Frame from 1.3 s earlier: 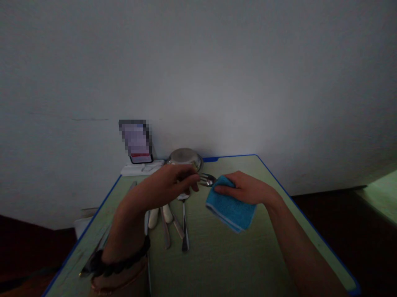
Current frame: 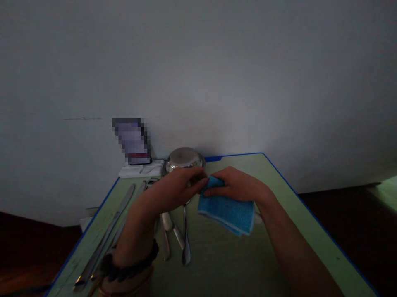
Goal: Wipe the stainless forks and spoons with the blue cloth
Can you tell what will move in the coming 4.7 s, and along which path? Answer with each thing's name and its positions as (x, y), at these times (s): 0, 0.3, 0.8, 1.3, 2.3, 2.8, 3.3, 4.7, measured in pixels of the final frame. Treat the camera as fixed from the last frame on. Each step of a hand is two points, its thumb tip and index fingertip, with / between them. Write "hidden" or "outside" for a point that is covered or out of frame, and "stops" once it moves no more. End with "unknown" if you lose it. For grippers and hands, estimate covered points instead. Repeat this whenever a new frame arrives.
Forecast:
blue cloth: (226, 210) (221, 212) (220, 210) (229, 217) (221, 230) (237, 223) (233, 224) (229, 229)
stainless fork with white handle: (207, 181) (199, 187) (195, 194) (205, 197) (205, 206) (206, 200) (208, 201) (209, 203)
left hand: (208, 182)/(205, 189) (198, 181)/(196, 187) (204, 184)/(195, 197) (202, 188)/(195, 198) (200, 201)/(199, 212) (197, 198)/(198, 203) (204, 205)/(201, 195) (204, 209)/(202, 195)
right hand: (204, 195)/(202, 193) (201, 199)/(203, 197) (200, 198)/(201, 197) (210, 207)/(217, 206) (205, 215)/(214, 216) (223, 207)/(223, 210) (218, 210)/(223, 213) (212, 215)/(219, 215)

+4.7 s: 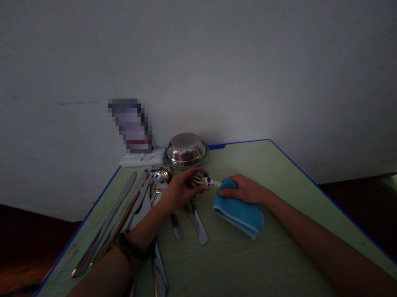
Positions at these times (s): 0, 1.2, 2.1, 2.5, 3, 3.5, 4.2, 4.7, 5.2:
blue cloth: (239, 210) (228, 211) (228, 212) (228, 212) (229, 211) (231, 211) (232, 212) (235, 208) (229, 208)
stainless fork with white handle: (215, 183) (212, 182) (212, 184) (212, 184) (212, 185) (213, 184) (213, 186) (209, 183) (208, 178)
left hand: (209, 188)/(206, 175) (208, 182)/(204, 179) (208, 185)/(200, 177) (206, 182)/(197, 183) (201, 175)/(196, 189) (202, 177)/(198, 191) (202, 178)/(197, 192) (198, 174)/(195, 188) (196, 171)/(194, 184)
right hand: (219, 194)/(227, 197) (210, 192)/(218, 191) (210, 194)/(218, 193) (210, 194)/(218, 193) (211, 192)/(220, 195) (216, 195)/(224, 199) (216, 191)/(224, 200) (218, 188)/(227, 196) (213, 189)/(218, 191)

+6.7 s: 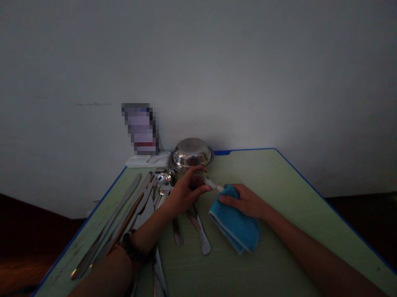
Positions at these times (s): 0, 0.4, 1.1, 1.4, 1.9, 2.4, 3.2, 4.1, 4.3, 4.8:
blue cloth: (234, 220) (235, 220) (236, 221) (236, 220) (236, 220) (246, 221) (239, 225) (240, 226) (240, 227) (238, 221)
stainless fork with white handle: (216, 186) (218, 186) (217, 190) (218, 189) (220, 188) (219, 190) (214, 195) (214, 199) (214, 200) (213, 194)
left hand: (211, 187)/(207, 172) (208, 182)/(209, 164) (211, 187)/(209, 177) (211, 186)/(211, 175) (208, 180)/(212, 168) (210, 182)/(213, 174) (209, 184)/(209, 183) (212, 185)/(208, 193) (213, 185)/(209, 191) (211, 184)/(205, 194)
right hand: (219, 199)/(228, 203) (220, 197)/(226, 203) (221, 198)/(229, 204) (221, 198)/(230, 204) (221, 200)/(227, 204) (228, 192)/(224, 200) (230, 207)/(221, 204) (227, 197)/(222, 204) (228, 208)/(218, 204) (227, 187)/(221, 201)

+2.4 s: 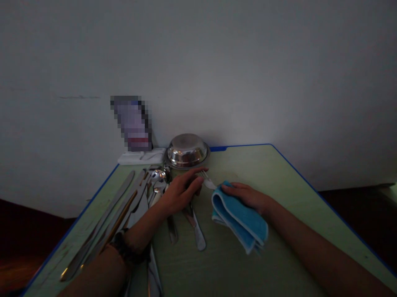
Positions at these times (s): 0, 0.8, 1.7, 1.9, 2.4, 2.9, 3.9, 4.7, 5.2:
blue cloth: (240, 217) (232, 222) (234, 222) (234, 223) (232, 217) (234, 225) (227, 202) (237, 184) (246, 210)
stainless fork with white handle: (212, 186) (207, 192) (207, 196) (207, 197) (207, 190) (208, 191) (192, 166) (208, 154) (203, 177)
left hand: (203, 179)/(207, 170) (202, 180)/(202, 179) (205, 181)/(201, 189) (206, 181)/(202, 188) (204, 180)/(198, 191) (200, 176)/(196, 188) (187, 176)/(175, 188) (177, 162)/(171, 192) (181, 187)/(184, 201)
right hand: (222, 188)/(218, 196) (223, 203)/(214, 201) (221, 193)/(216, 200) (221, 204)/(212, 201) (221, 183)/(215, 197) (217, 201)/(215, 208) (196, 179)/(203, 180) (218, 172)/(224, 166) (212, 194)/(214, 186)

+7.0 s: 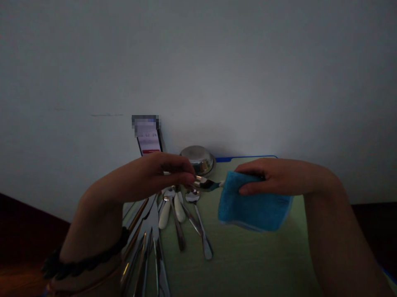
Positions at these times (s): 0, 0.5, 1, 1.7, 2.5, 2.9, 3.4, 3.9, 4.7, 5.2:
blue cloth: (253, 205) (247, 216) (253, 209) (233, 186) (235, 193) (250, 210) (264, 208) (259, 205) stops
stainless fork with white handle: (217, 185) (209, 182) (214, 187) (206, 175) (207, 170) (209, 174) (216, 186) (215, 175) (213, 180) (213, 180)
left hand: (196, 180)/(197, 184) (211, 189)/(206, 196) (200, 190)/(195, 198) (197, 181)/(197, 187) (203, 175)/(201, 181) (210, 181)/(205, 190) (207, 186)/(205, 197) (166, 158)/(156, 148) (167, 163)/(158, 151) (169, 162)/(161, 151)
right hand: (241, 195)/(236, 191) (223, 195)/(229, 199) (235, 197)/(227, 191) (226, 175)/(215, 166) (222, 179)/(216, 175) (215, 187)/(222, 191) (229, 193)/(233, 195) (229, 183)/(232, 187) (227, 188)/(230, 191) (227, 188)/(231, 191)

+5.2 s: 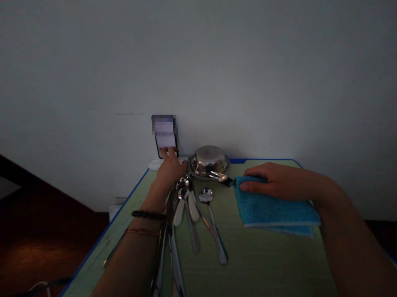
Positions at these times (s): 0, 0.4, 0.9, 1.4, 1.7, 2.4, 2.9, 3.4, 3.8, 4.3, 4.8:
blue cloth: (276, 208) (268, 203) (269, 212) (270, 212) (274, 212) (272, 209) (275, 212) (276, 207) (260, 199) (276, 205) (274, 206)
stainless fork with white handle: (230, 181) (229, 174) (228, 186) (226, 187) (226, 184) (226, 186) (229, 186) (238, 182) (230, 174) (232, 172) (230, 178)
left hand: (186, 162)/(179, 151) (221, 162)/(226, 170) (227, 198)/(224, 206) (217, 193)/(218, 202) (210, 190)/(212, 199) (225, 195)/(220, 208) (225, 189)/(217, 205) (230, 186)/(224, 197) (238, 185)/(232, 195) (211, 167)/(203, 174) (226, 179)/(220, 184)
right hand: (244, 188)/(246, 192) (240, 182)/(242, 186) (237, 193)/(240, 196) (242, 195)/(239, 196) (249, 193)/(242, 193) (244, 191)/(243, 191) (250, 195)/(238, 187) (253, 189)/(246, 188) (239, 178)/(238, 185) (253, 186)/(245, 187) (249, 184)/(246, 188)

